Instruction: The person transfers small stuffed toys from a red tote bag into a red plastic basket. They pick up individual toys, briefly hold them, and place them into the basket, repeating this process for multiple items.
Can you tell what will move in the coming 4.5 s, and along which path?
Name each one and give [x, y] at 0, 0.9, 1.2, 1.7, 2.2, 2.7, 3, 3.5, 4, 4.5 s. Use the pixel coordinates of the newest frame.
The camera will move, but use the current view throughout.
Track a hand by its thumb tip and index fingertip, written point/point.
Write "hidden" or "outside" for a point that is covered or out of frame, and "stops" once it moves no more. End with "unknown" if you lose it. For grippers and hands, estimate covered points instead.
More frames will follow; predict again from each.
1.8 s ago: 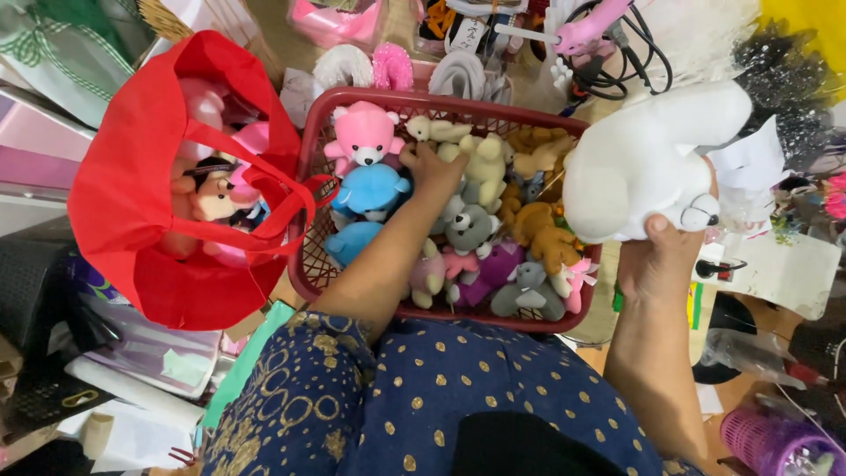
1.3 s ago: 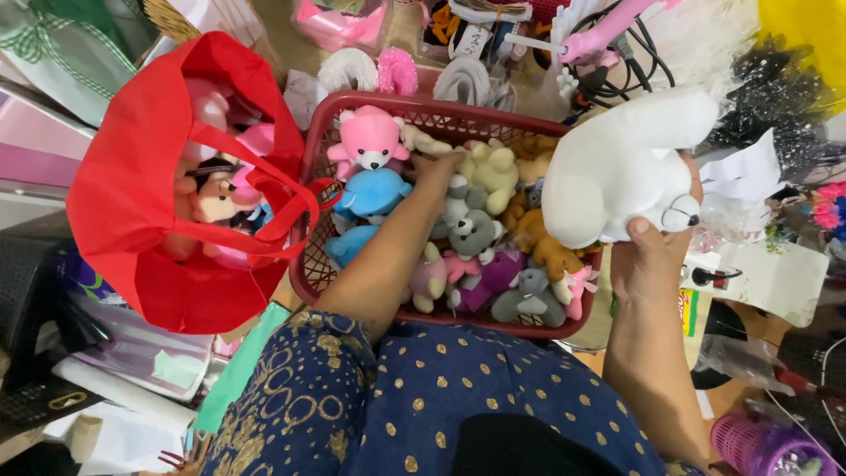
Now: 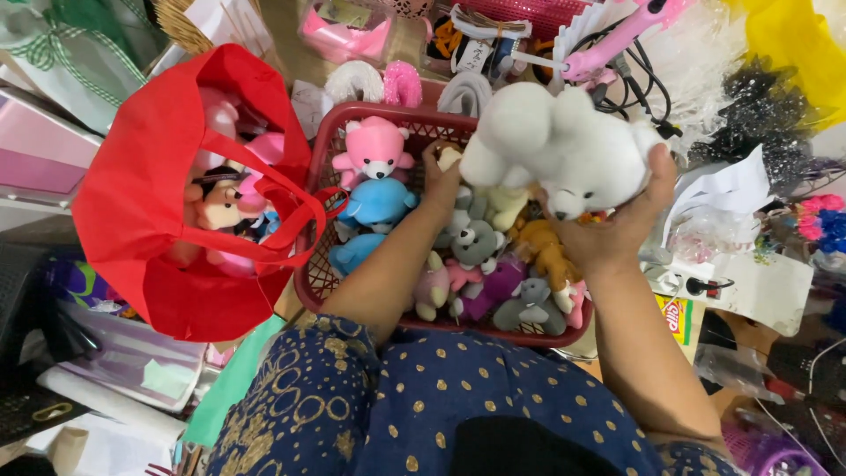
white teddy bear: [562, 148] [445, 147] [439, 156] [460, 156] stops
grey and white teddy bear: hidden hidden hidden hidden hidden [547, 298] [551, 275] [367, 185] [407, 163] [380, 149]
small cream teddy bear: [449, 159] [481, 216] [482, 220] [470, 203] [466, 202] [466, 202] [466, 202] [436, 203] hidden hidden
small grey plush toy: [530, 307] [530, 307] [530, 307] [530, 307] [532, 298] [542, 245] stops
left hand: [464, 157]/[434, 144] [472, 219]/[459, 180] [475, 226]/[465, 184] [467, 211]/[449, 169] [505, 265]/[506, 249] [486, 294]/[495, 258] [503, 319]/[501, 243] [359, 204]/[318, 160] [390, 166]/[375, 152] [349, 161]/[346, 149]
right hand: [549, 182]/[680, 136] [481, 169]/[468, 122] [470, 176]/[443, 135] [533, 192]/[530, 125] [533, 327]/[545, 299] [564, 304]/[572, 295] [575, 286]/[566, 277] [430, 241]/[425, 180] [473, 231]/[454, 192] [448, 244]/[440, 204]

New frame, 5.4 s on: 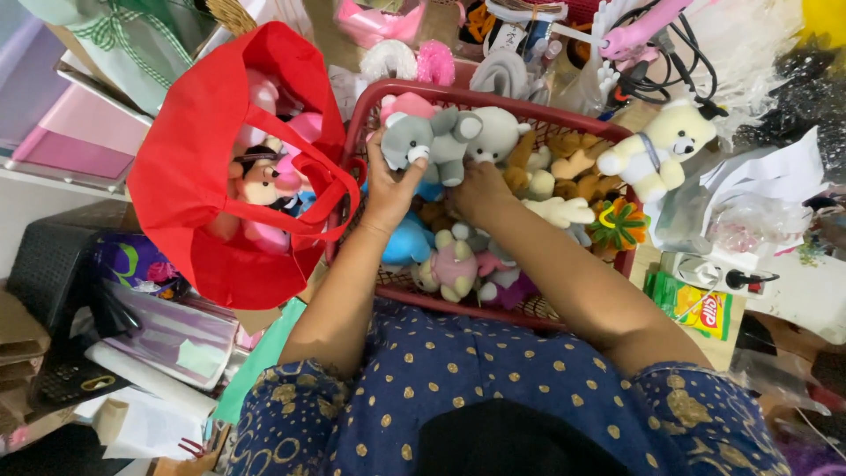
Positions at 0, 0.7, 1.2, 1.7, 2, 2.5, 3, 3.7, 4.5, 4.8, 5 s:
grey and white teddy bear: [427, 143] [434, 143] [449, 158] [459, 167] [466, 161] [487, 179] [499, 178] [493, 179] stops
grey and white teddy bear: hidden hidden hidden hidden hidden hidden hidden hidden [559, 240] [521, 161] [483, 158]
pale yellow teddy bear: [541, 188] [541, 188] [541, 188] [541, 188] [541, 188] [541, 188] [541, 188] [541, 188] [541, 188] [541, 188] [521, 186]
small brown plush toy: [520, 161] [520, 161] [520, 161] [520, 161] [520, 161] [520, 161] [520, 161] [520, 161] [594, 157] [555, 142] [555, 142]
left hand: [419, 157]/[386, 128] [428, 156]/[397, 127] [455, 181]/[429, 127] [464, 189]/[456, 136] [469, 186]/[458, 137] [471, 204]/[485, 157] [497, 195]/[499, 164] [467, 191]/[486, 167] [489, 237]/[499, 215] [451, 190]/[433, 177] [435, 187]/[416, 183]
right hand: [459, 192]/[465, 194] [460, 207]/[461, 198] [464, 207]/[468, 207] [484, 229]/[487, 227] [487, 234]/[490, 229] [493, 245]/[496, 238] unknown

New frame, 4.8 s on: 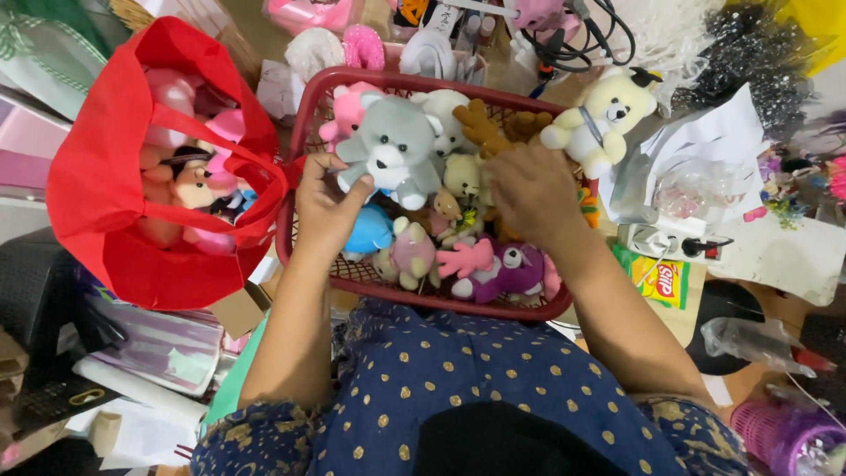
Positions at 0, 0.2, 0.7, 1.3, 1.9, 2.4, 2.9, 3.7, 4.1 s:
grey and white teddy bear: [393, 148] [359, 150] [337, 155] [271, 134] [275, 156] stops
pale yellow teddy bear: [464, 176] [457, 174] [465, 167] [354, 177] [341, 185] [373, 210] [367, 199] [383, 173] [374, 171]
plush bunny in pink outfit: [408, 253] [408, 253] [408, 253] [408, 253] [513, 193] [531, 176] stops
left hand: [369, 182]/[350, 171] [355, 181]/[336, 178] [354, 181]/[334, 163] [356, 204]/[318, 166] [342, 207]/[314, 177] [361, 209]/[322, 176] [353, 203]/[326, 174] [363, 179]/[335, 149] [355, 182]/[330, 151]
right hand: [490, 178]/[488, 154] [478, 190]/[461, 167] [489, 184]/[487, 149] [419, 225]/[413, 154] [544, 193]/[544, 174] [386, 255]/[387, 229] [432, 254]/[431, 239] [379, 263]/[394, 266] [426, 270]/[429, 260]

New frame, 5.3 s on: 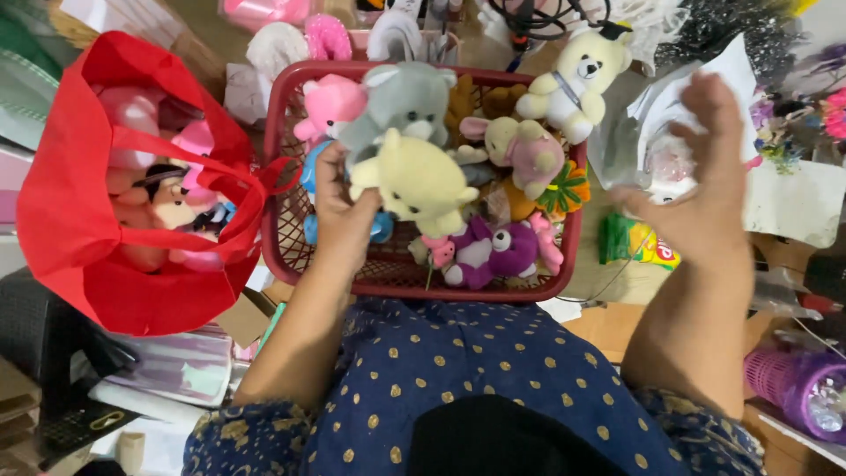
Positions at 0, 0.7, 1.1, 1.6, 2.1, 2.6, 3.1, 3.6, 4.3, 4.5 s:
grey and white teddy bear: [403, 106] [307, 118] stops
pale yellow teddy bear: [414, 182] [329, 177] [334, 170] [333, 161] [322, 165] [337, 193] [336, 194] [334, 192] [320, 197] [326, 193]
cream plush toy on a green stick: [423, 249] [410, 248] [488, 183] [564, 118] stops
small lint roller: hidden hidden hidden hidden hidden hidden hidden hidden [426, 212] [499, 176]
small pink plush toy: [440, 249] [440, 249] [440, 249] [440, 249] [431, 220] [432, 221] [521, 255] [513, 241] stops
left hand: [377, 185]/[347, 145] [307, 189]/[286, 173] [317, 183]/[297, 167] [320, 173]/[301, 156] [314, 182]/[297, 166] [328, 199]/[319, 184] [328, 199]/[322, 183] [326, 199]/[324, 181] [316, 197]/[320, 182] [325, 192]/[331, 181]
right hand: [628, 153]/[704, 80] [436, 258]/[426, 263] [536, 188]/[533, 176] [628, 115]/[626, 111] [415, 219]/[423, 201] [440, 230]/[414, 204] [529, 227]/[494, 203] [432, 236]/[438, 235] [452, 213]/[450, 201] [573, 169]/[575, 164]

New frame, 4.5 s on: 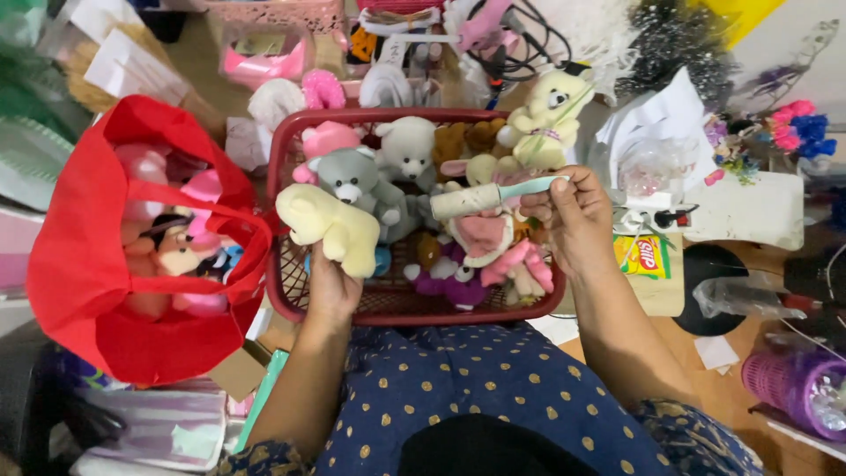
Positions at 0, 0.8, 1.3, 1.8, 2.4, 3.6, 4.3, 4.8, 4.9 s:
grey and white teddy bear: [353, 178] [353, 178] [353, 178] [353, 178] [353, 178] [353, 178] [416, 224] [414, 177] [450, 146]
pale yellow teddy bear: [328, 226] [411, 282] stops
small lint roller: [489, 197] [500, 198] [509, 207] [813, 201] [666, 273] [642, 265] [630, 266] [613, 268] [613, 268]
left hand: [328, 224]/[333, 213] [477, 213]/[458, 166] [482, 225]/[472, 188] [516, 246]/[494, 160] [514, 233]/[513, 177] [379, 206]/[375, 175] [408, 249]/[401, 188] [401, 215]/[389, 148] [395, 188]/[373, 133]
right hand: [556, 185]/[557, 181] [571, 193]/[565, 177] [533, 225]/[528, 206] [762, 241]/[767, 230] [655, 293]/[665, 288] [657, 258]/[662, 256] [643, 196]/[651, 185] [424, 223]/[442, 159] [450, 203]/[496, 144]

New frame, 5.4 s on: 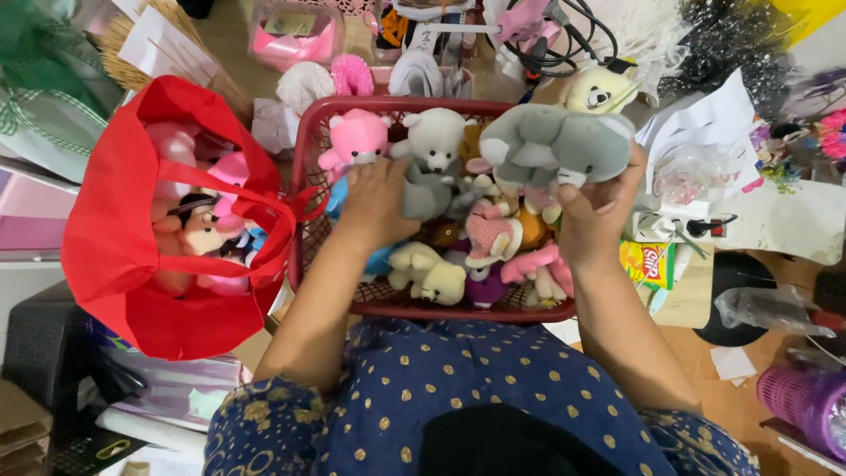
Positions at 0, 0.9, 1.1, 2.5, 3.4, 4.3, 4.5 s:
grey and white teddy bear: [426, 193] [580, 186] [613, 180] [426, 226] [456, 226] [424, 249] [438, 239]
grey and white teddy bear: [558, 145] [502, 139] [530, 133] [423, 195] stops
pale yellow teddy bear: [427, 274] [427, 274] [427, 274] [427, 274] [427, 274] [501, 307] [506, 309]
left hand: [410, 230]/[407, 168] [431, 134]/[450, 132] [436, 221]/[439, 209] [389, 208]/[384, 214] [442, 264]/[438, 254] [492, 273]/[472, 259] [439, 287]/[434, 290]
right hand: [555, 185]/[623, 138] [517, 232]/[511, 141] [486, 207]/[487, 129] [423, 254]/[421, 203] [475, 248]/[479, 209] [459, 258]/[436, 235] [472, 252]/[450, 224]

